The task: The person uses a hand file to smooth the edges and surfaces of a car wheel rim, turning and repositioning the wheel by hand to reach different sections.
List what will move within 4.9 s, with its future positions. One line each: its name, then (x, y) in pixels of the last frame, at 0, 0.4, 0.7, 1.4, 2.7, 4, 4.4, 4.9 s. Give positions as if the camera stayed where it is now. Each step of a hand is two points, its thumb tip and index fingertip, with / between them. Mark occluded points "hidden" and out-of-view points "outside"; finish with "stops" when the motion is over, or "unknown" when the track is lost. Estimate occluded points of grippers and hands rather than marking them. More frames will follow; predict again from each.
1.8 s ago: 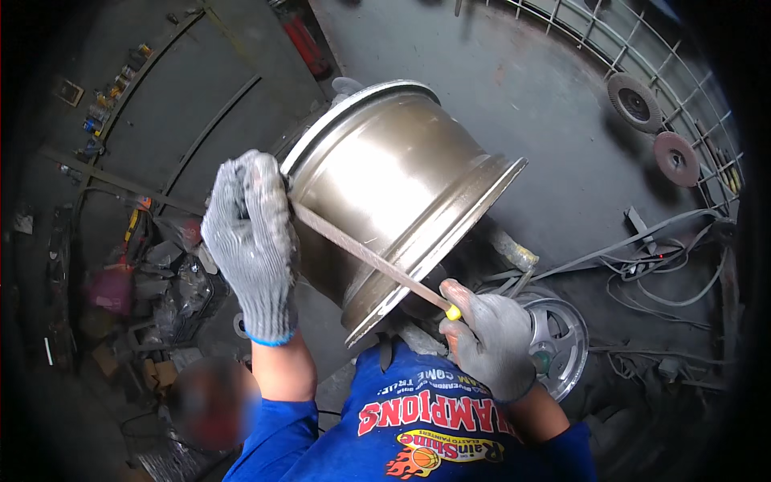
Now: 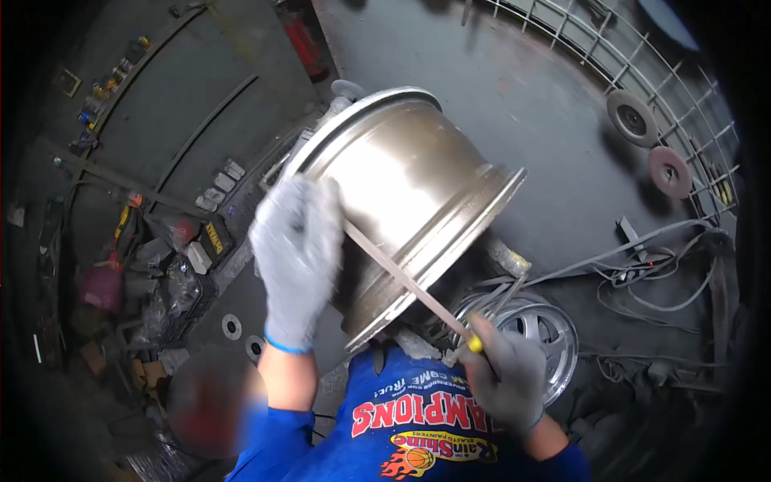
hand file with yellow and black handle: (422, 295) (428, 305) (423, 295) (426, 292) (432, 314) (401, 275) (386, 265) (393, 283)
left hand: (338, 195)/(326, 210) (343, 198)/(332, 210) (339, 188)/(326, 203) (335, 176)/(325, 196) (366, 223)/(352, 228) (303, 156)/(299, 178) (266, 144)/(281, 145) (284, 199)/(294, 212)
right hand: (467, 361)/(473, 322) (474, 371)/(477, 330) (473, 361)/(475, 327) (463, 348)/(466, 314) (471, 372)/(475, 342) (444, 339)/(454, 301) (423, 320)/(439, 284) (416, 319)/(430, 289)

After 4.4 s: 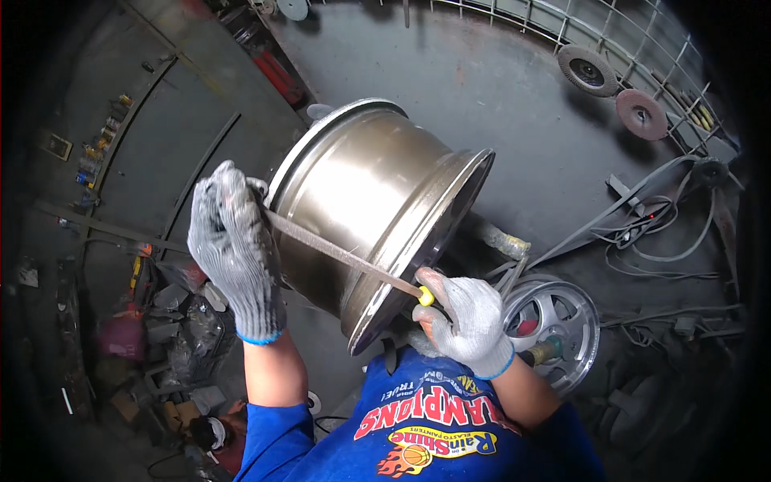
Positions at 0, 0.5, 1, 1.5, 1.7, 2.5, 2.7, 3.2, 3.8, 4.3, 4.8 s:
hand file with yellow and black handle: (364, 266) (373, 282) (390, 295) (397, 303) (358, 277) (376, 274) (406, 300) (413, 290) (423, 281) (432, 314) (421, 282)
left hand: (235, 179)/(252, 176) (251, 222)/(266, 231) (291, 250)/(296, 250) (312, 273)/(314, 277) (245, 231)/(252, 235) (283, 230)/(277, 249) (327, 263)/(326, 271) (327, 205)/(314, 232) (347, 199)/(335, 211) (356, 218)/(344, 231) (340, 186)/(330, 193)
right hand: (418, 316)/(426, 277) (412, 315)/(421, 285) (421, 316)/(431, 292) (430, 319)/(441, 301) (412, 306)/(423, 288) (424, 305)/(434, 286) (442, 319)/(449, 304) (471, 340)/(472, 314) (478, 351)/(486, 319) (479, 374)/(489, 344) (464, 348)/(477, 317)

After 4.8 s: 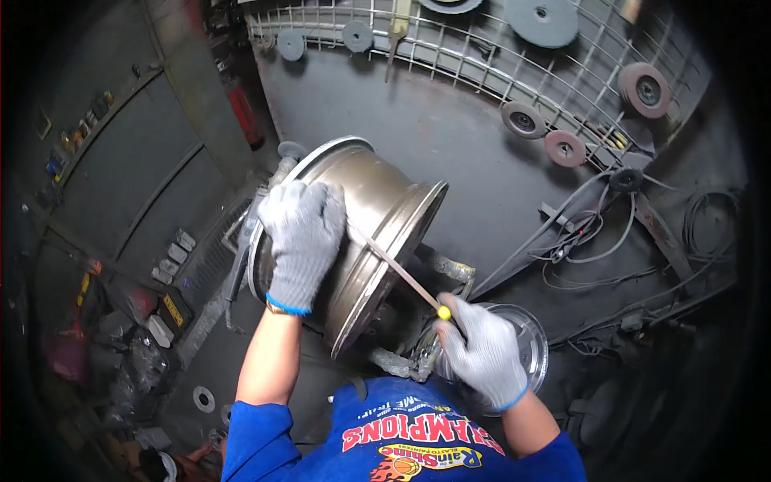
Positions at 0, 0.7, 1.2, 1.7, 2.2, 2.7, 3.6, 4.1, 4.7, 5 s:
silver six-spoke alloy wheel rim: (349, 243) (354, 244) (354, 243) (327, 224) (308, 229) (376, 271) stops
hand file with yellow and black handle: (402, 274) (467, 258) (440, 289) (409, 293) (421, 254) (481, 207) (450, 355) (380, 395) (348, 385) (345, 376)
left hand: (338, 197)/(327, 203) (411, 220)/(373, 227) (408, 210)/(376, 209) (317, 140)/(296, 148) (252, 141)/(241, 155) (281, 258)/(276, 250) (320, 392)/(326, 379) (290, 319)/(295, 307) (306, 346)/(331, 330) (303, 336)/(322, 315)
right hand: (440, 330)/(449, 301) (456, 313)/(454, 306) (425, 327)/(428, 328) (391, 321)/(386, 323) (399, 284)/(393, 281) (477, 237)/(474, 247) (462, 401)/(460, 384) (387, 451)/(394, 432) (365, 454)/(371, 434) (364, 441)/(370, 419)

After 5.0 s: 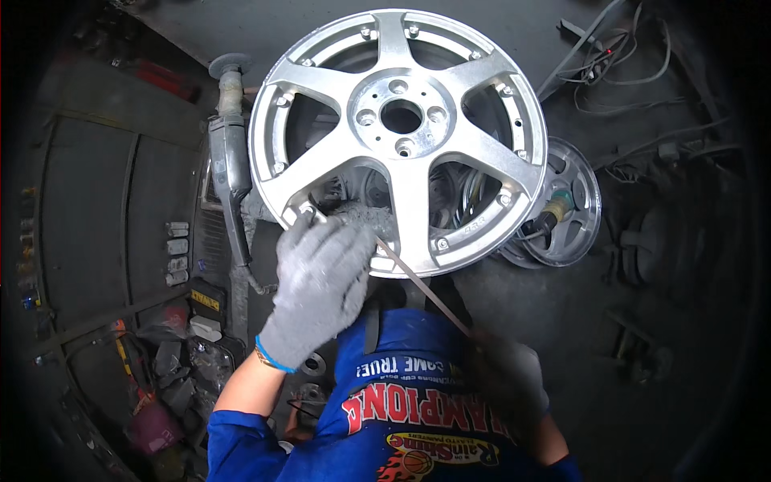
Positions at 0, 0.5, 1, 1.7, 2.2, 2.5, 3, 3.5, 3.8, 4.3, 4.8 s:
hand file with yellow and black handle: (428, 293) (427, 292) (400, 268) (402, 259) (431, 293) (432, 298) (407, 264) (589, 196) (607, 161) (578, 145) (574, 123)
left hand: (355, 268)/(366, 230) (350, 266)/(358, 231) (344, 202)/(324, 218) (343, 185)/(329, 209) (357, 209)/(341, 229) (361, 215)/(346, 237) (343, 193)/(330, 216) (212, 194)/(210, 196) (283, 228)/(291, 236) (279, 208)/(287, 215) (275, 174)/(288, 177)
right hand: (475, 357)/(472, 328) (473, 355)/(472, 322) (452, 340)/(451, 303) (456, 334)/(454, 303) (470, 345)/(473, 326) (469, 349)/(466, 323) (458, 331)/(455, 292) (568, 261)/(569, 244) (582, 194)/(584, 183) (547, 169)/(546, 172) (545, 145)/(545, 144)

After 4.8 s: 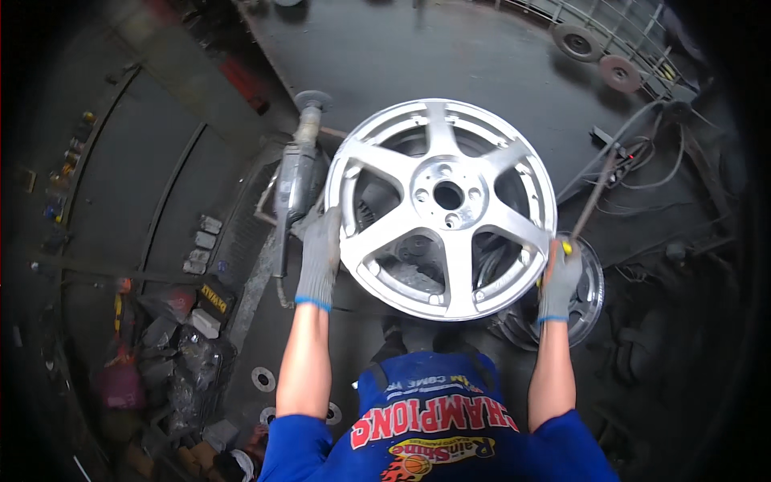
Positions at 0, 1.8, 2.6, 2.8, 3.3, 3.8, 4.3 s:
hand file with yellow and black handle: (583, 221) (456, 329) (457, 346) (462, 312) (467, 299) (455, 302) (462, 304)
left hand: (335, 210)/(342, 216) (452, 275)/(438, 262) (454, 275)/(448, 255) (456, 251)/(448, 234) (465, 224)/(455, 206) (464, 238)/(455, 217) (474, 242)/(458, 226)
right hand: (555, 237)/(556, 236) (447, 401)/(459, 384) (449, 397)/(466, 371) (453, 379)/(471, 353) (460, 351)/(474, 332) (442, 360)/(449, 347) (448, 368)/(453, 351)

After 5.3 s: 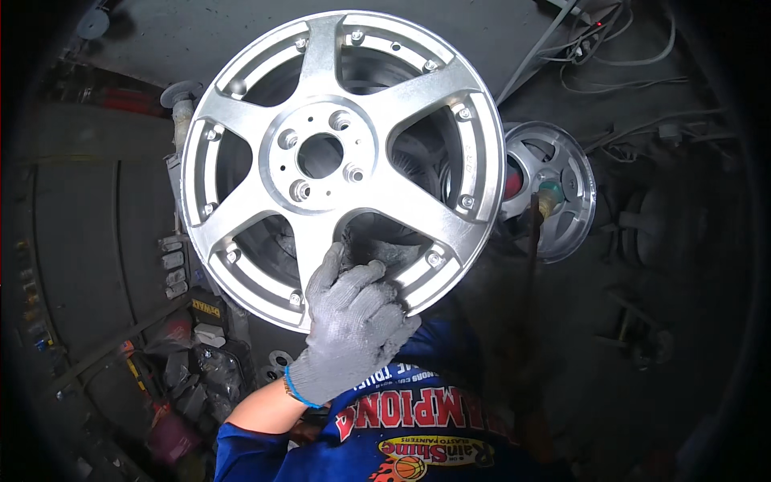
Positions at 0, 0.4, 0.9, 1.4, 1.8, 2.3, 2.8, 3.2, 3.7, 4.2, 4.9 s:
hand file with yellow and black handle: (531, 283) (526, 279) (535, 272) (448, 314) (420, 352) (412, 351) (403, 292) (415, 288) (411, 324) (410, 345) (466, 310)
left hand: (408, 327)/(388, 319) (379, 339)/(357, 312) (381, 334)/(352, 314) (363, 283)/(358, 253) (381, 301)/(362, 284) (382, 284)/(362, 278) (373, 225)/(357, 215) (379, 215)/(363, 202) (392, 250)/(378, 241) (395, 266)/(380, 254) (385, 260)/(379, 243)
right hand: (509, 338)/(504, 328) (510, 333)/(509, 320) (516, 326)/(517, 311) (493, 362)/(490, 343) (440, 396)/(438, 374) (427, 391)/(434, 373) (415, 361)/(425, 351) (422, 347)/(429, 337) (421, 374)/(429, 359) (416, 377)/(423, 363) (453, 364)/(461, 351)

